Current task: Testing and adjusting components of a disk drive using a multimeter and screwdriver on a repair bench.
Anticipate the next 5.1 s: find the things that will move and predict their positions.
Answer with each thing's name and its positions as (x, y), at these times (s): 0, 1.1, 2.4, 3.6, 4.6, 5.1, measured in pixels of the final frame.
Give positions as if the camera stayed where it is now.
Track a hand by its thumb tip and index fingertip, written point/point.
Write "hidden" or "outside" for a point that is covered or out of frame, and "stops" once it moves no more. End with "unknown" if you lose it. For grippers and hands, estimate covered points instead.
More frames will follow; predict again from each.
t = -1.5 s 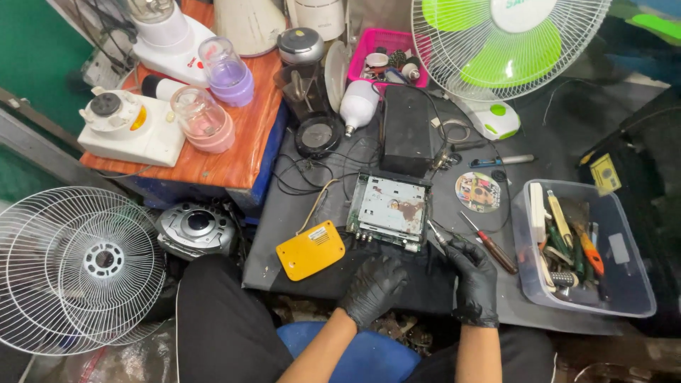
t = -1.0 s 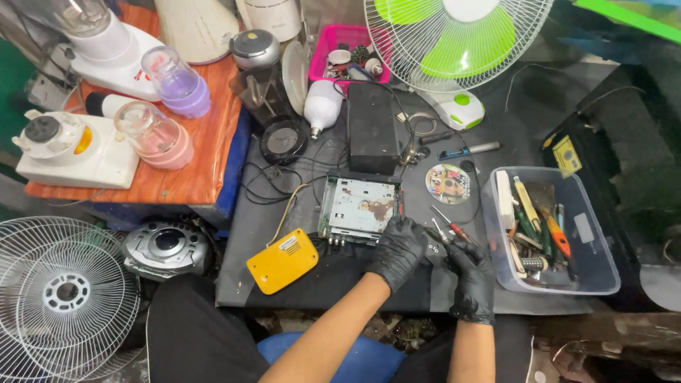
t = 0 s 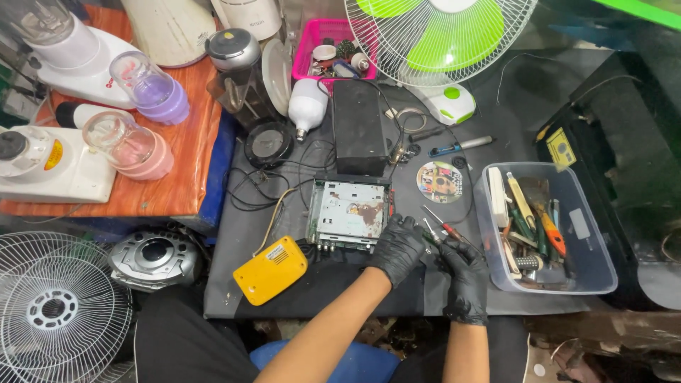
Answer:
orange and black screwdriver: (442, 245) (380, 254) (329, 291) (312, 302) (313, 300) (316, 296)
left hand: (410, 240)/(415, 235) (329, 255)/(332, 241) (298, 270)/(308, 254) stops
right hand: (443, 247)/(447, 242) (384, 258)/(389, 251) (334, 296)/(335, 291) (313, 307)/(313, 312) (315, 306)/(315, 310) (318, 304)/(319, 307)

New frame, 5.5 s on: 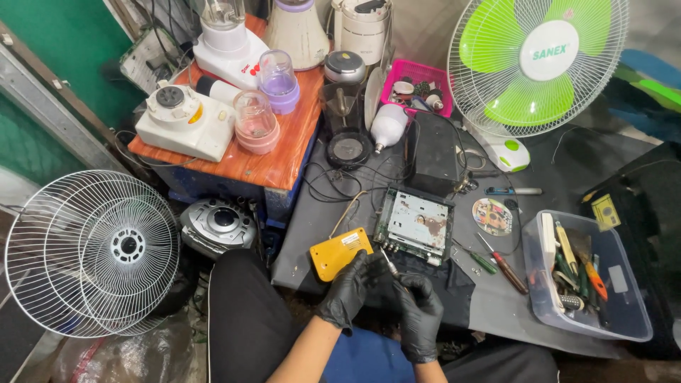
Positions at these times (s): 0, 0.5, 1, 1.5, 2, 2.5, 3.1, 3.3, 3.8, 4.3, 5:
yellow multimeter: (342, 254) (345, 254) (348, 254) (365, 263) stops
orange and black screwdriver: (398, 278) (413, 277) (411, 276) (406, 276) (407, 278) (405, 277) (407, 277) (407, 277) (407, 274) (404, 259) (398, 251)
left hand: (362, 254)/(376, 252) (353, 255)/(343, 230) (354, 277)/(341, 231) (370, 283)/(368, 241) (372, 279)/(368, 238) (374, 283)/(367, 242) (369, 280)/(373, 244) (373, 277)/(373, 244) (372, 282)/(376, 245) (371, 284)/(372, 246) (374, 284)/(370, 240)
right hand: (397, 285)/(402, 285) (411, 280)/(418, 281) (408, 279)/(416, 280) (405, 281)/(410, 280) (405, 282)/(408, 280) (404, 282)/(406, 280) (405, 283)/(406, 281) (404, 284)/(406, 278) (403, 288)/(403, 274) (398, 273)/(394, 264) (395, 269)/(392, 244)

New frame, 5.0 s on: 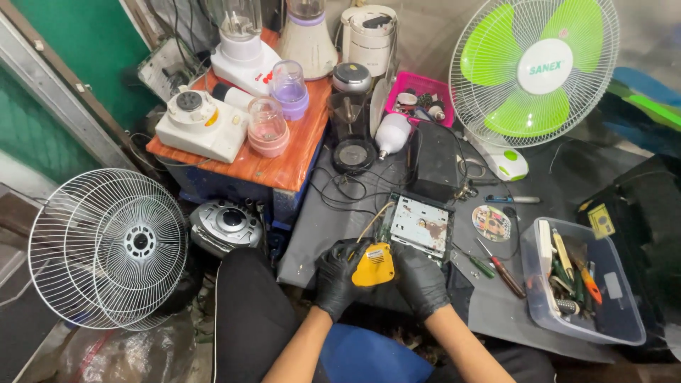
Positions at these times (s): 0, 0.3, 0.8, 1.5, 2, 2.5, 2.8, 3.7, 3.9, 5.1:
right hand: (396, 268)/(394, 245) (397, 264)/(401, 260) (389, 250)/(396, 242) (389, 253)/(390, 240) (391, 253)/(390, 239) (390, 250)/(392, 244) (387, 244)/(395, 235) (390, 246)/(390, 233) (391, 243)/(398, 225) (391, 249)/(397, 241)

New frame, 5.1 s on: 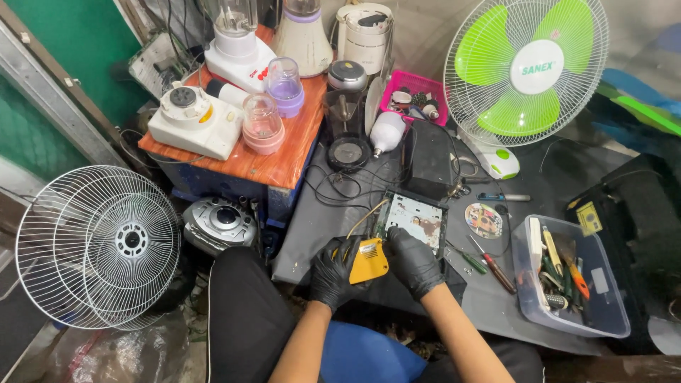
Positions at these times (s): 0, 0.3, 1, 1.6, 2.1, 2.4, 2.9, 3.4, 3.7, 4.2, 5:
right hand: (385, 248)/(391, 240) (386, 247)/(387, 240) (382, 243)/(386, 231) (380, 244)/(386, 233) (380, 243)/(381, 231) (381, 244)/(383, 228) (382, 244)/(387, 227) (377, 244)/(382, 228) (377, 243)/(376, 221) (381, 242)/(377, 221) (384, 250)/(382, 231)

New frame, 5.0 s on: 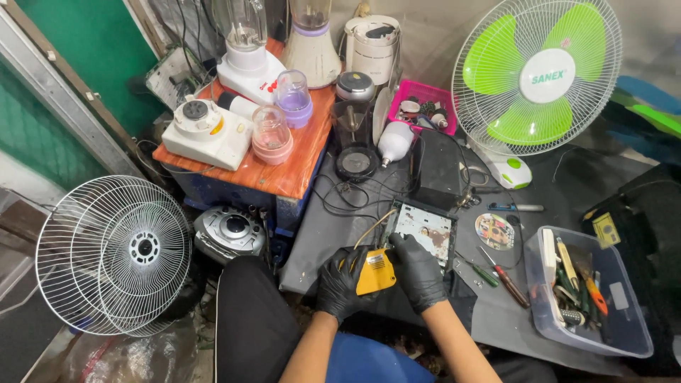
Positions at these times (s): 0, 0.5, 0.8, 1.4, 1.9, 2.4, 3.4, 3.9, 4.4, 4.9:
orange and black screwdriver: (394, 249) (396, 251) (395, 251) hidden hidden hidden hidden hidden (394, 251) (423, 257)
right hand: (393, 260)/(390, 241) (394, 257)/(399, 253) (396, 263)/(388, 250) (394, 262)/(395, 255) (390, 258)/(390, 251) (396, 258)/(391, 253) (394, 256)/(390, 247) (393, 255)/(393, 246) (396, 261)/(388, 233) (424, 243)/(429, 248)

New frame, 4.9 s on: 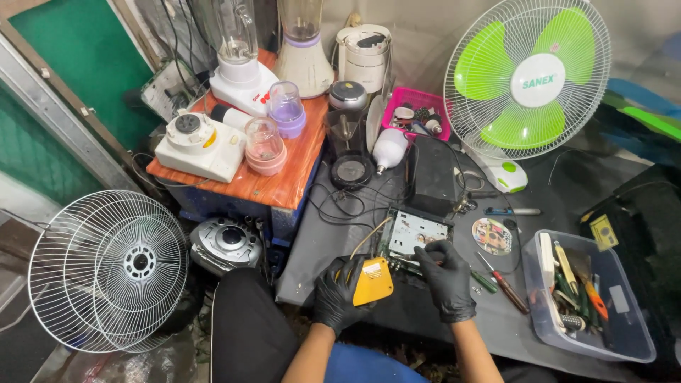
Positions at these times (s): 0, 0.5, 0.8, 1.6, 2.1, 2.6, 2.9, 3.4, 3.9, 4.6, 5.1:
orange and black screwdriver: (418, 265) (410, 268) (405, 267) (406, 267) (403, 267) (406, 268) (409, 269) (433, 275) (459, 294) (477, 293) (482, 294)
left hand: (378, 301)/(363, 257) (378, 299)/(363, 256) (379, 298)/(362, 257) (376, 297)/(363, 257) (380, 296)/(363, 256) (381, 296)/(363, 257) (379, 298)/(363, 256) (379, 298)/(364, 256) (364, 280)/(359, 254) (421, 288)/(422, 283) (440, 288)/(422, 279)
right hand: (419, 251)/(424, 255) (410, 268)/(414, 267) (402, 268)/(404, 273) (406, 262)/(408, 266) (404, 265)/(406, 268) (405, 265)/(408, 265) (409, 265)/(412, 265) (439, 275)/(443, 272) (466, 288)/(469, 288) (485, 290)/(486, 289) (490, 291)/(493, 291)

